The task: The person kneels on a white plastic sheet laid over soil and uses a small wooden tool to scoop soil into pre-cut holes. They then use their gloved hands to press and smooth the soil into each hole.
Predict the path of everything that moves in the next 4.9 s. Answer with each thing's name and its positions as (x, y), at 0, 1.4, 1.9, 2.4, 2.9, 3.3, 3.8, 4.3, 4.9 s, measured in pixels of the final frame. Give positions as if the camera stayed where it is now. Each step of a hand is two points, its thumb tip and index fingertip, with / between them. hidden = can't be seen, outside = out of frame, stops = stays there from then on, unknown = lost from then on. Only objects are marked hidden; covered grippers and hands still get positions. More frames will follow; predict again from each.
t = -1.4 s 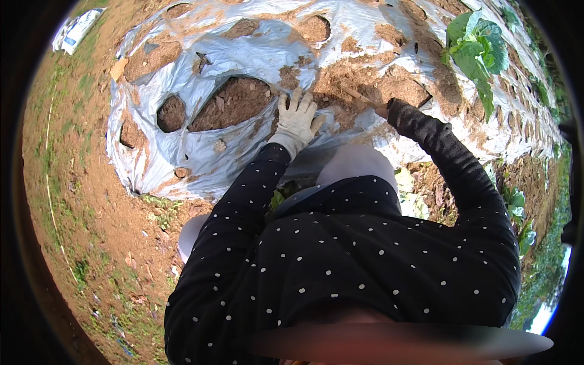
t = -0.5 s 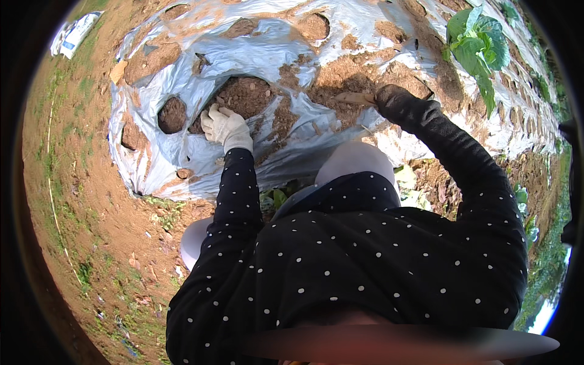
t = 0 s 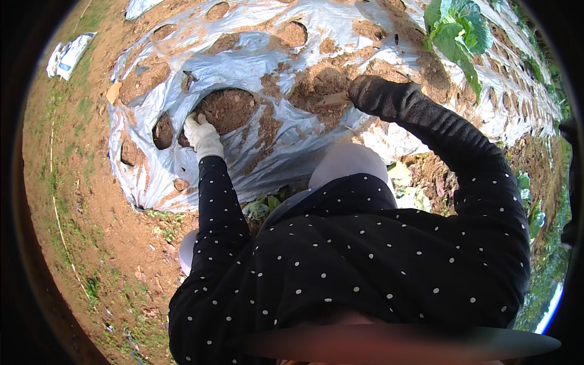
flat wooden digging stick: (345, 97) (397, 81) stops
left hand: (202, 115)/(194, 115) (296, 134)/(296, 130) (299, 137)/(297, 134) (304, 138)/(302, 133) (304, 139)/(303, 133) (304, 140)/(303, 133) (305, 137)/(301, 133) (289, 111)/(289, 109) (290, 102)/(291, 108)
right hand: (351, 102)/(345, 96) (294, 103)/(296, 98) (297, 107)/(297, 99) (309, 83)/(307, 69) (312, 86)/(313, 75) (310, 90)/(304, 77) (302, 104)/(297, 92) (311, 82)/(305, 79) (296, 101)/(290, 93)

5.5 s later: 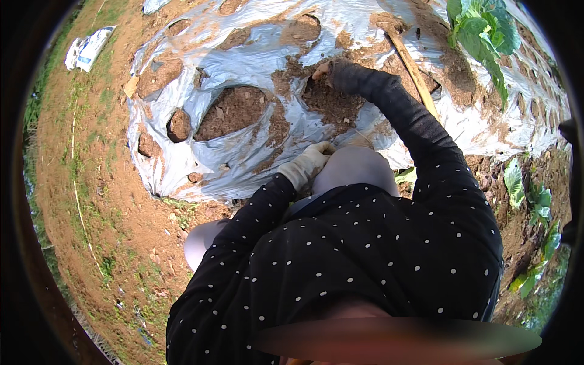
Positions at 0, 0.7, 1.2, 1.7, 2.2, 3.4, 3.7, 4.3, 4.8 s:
left hand: (337, 158)/(337, 154) (320, 117)/(325, 106) (318, 115)/(317, 108) (310, 134)/(307, 132) (316, 108)/(310, 101) (310, 120)/(307, 113) (311, 118)/(308, 109) (302, 134)/(271, 127) (322, 127)/(313, 111)
right hand: (327, 84)/(313, 76) (332, 52)/(330, 44) (328, 60)/(330, 47) (336, 122)/(337, 74) (335, 114)/(327, 88) (320, 108)/(313, 99) (317, 103)/(306, 96) (316, 85)/(312, 72) (318, 114)/(313, 100)

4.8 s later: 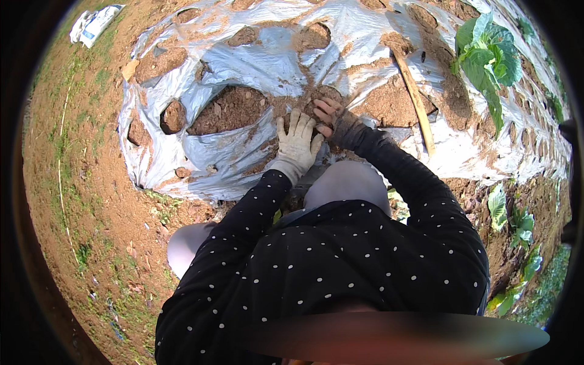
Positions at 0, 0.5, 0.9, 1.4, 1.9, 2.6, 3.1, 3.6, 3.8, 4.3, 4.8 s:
flat wooden digging stick: (417, 99) (417, 99) (417, 99) (417, 99) (417, 99) (417, 99) (417, 99) (417, 99) (419, 99) (437, 97) (413, 126)
left hand: (319, 137)/(312, 120) (289, 142)/(277, 126) (312, 159)/(316, 146) (311, 165)/(315, 160) (311, 167)/(313, 160) (310, 171)/(312, 166) (316, 129)/(307, 106) (240, 95)/(222, 84) (242, 95)/(225, 89) (319, 112)/(312, 94) (339, 131)/(336, 108)
right hand: (316, 124)/(312, 109) (330, 151)/(327, 130) (328, 133)/(327, 130) (328, 113)/(327, 112) (317, 102)/(320, 89) (308, 106)/(312, 95) (332, 108)/(330, 100) (385, 118)/(388, 103) (411, 110)/(420, 99) (426, 102)/(426, 88) (393, 121)/(393, 121)

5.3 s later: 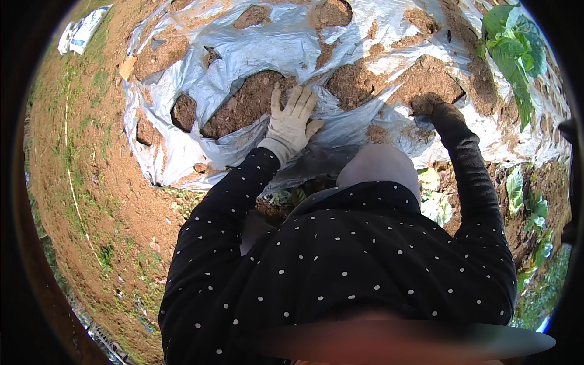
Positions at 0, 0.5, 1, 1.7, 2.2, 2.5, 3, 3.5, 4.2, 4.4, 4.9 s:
flat wooden digging stick: (429, 111) hidden hidden (494, 124) (479, 129) (478, 127) (476, 124) (454, 137) (472, 149) (473, 139) (495, 130)
left hand: (319, 125)/(314, 96) (326, 95)/(318, 74) (372, 135)/(376, 117) (415, 126)/(412, 108) (416, 59)/(412, 42) (416, 48)/(412, 32) (416, 129)/(414, 109) (410, 133)/(407, 123) (409, 135)/(411, 123) (410, 134)/(412, 123) (414, 136)/(417, 124)
right hand: (411, 112)/(413, 110) (411, 118)/(413, 113) (445, 119)/(445, 113) (475, 121)/(478, 117) (451, 109)/(450, 109) (449, 110)/(447, 109) (451, 109)/(444, 97) (424, 125)/(420, 111) (458, 141)/(456, 136) (458, 109)/(457, 120) (480, 127)/(483, 127)

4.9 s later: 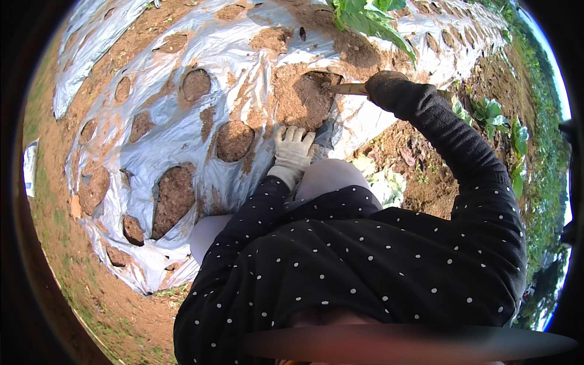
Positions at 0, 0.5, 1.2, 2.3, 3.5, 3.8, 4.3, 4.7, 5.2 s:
flat wooden digging stick: (383, 90) (374, 96) (379, 98) (323, 148) (190, 161) (193, 154) (182, 158) (182, 160) (198, 141)
left hand: (316, 146)/(312, 134) (315, 146)/(312, 135) (313, 147)/(308, 134) (308, 147)/(306, 138) (203, 153)/(204, 154) (210, 149)/(210, 150) (194, 149)/(195, 151) (193, 150)/(192, 151) (307, 118)/(292, 114)
right hand: (369, 97)/(374, 95) (348, 99)/(345, 98) (362, 109)/(366, 107) (315, 141)/(308, 134) (293, 121)/(291, 102) (302, 118)/(301, 102) (290, 113)/(294, 108) (294, 116)/(290, 104) (304, 129)/(302, 105)

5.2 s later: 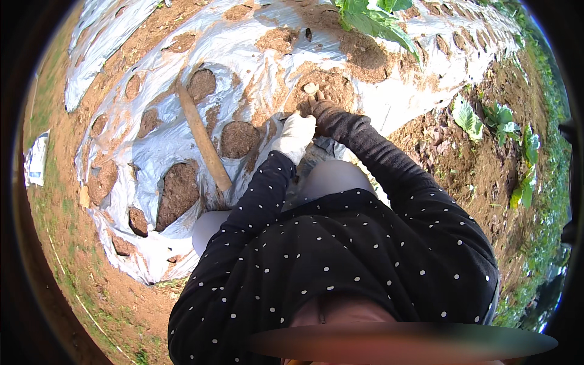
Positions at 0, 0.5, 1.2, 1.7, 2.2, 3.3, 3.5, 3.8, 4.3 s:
left hand: (311, 119)/(297, 115) (298, 101)/(298, 103) (294, 93)/(295, 98) (288, 97)/(290, 101) (281, 93)/(288, 97) (305, 106)/(300, 83) (314, 99)/(307, 72) (304, 103)/(300, 91) (300, 113)/(300, 100)
right hand: (309, 130)/(308, 106) (305, 109)/(304, 98) (296, 100)/(300, 97) (295, 102)/(301, 102) (310, 96)/(316, 88) (307, 95)/(307, 88) (308, 73)/(306, 71) (298, 84)/(301, 83) (309, 79)/(316, 78)

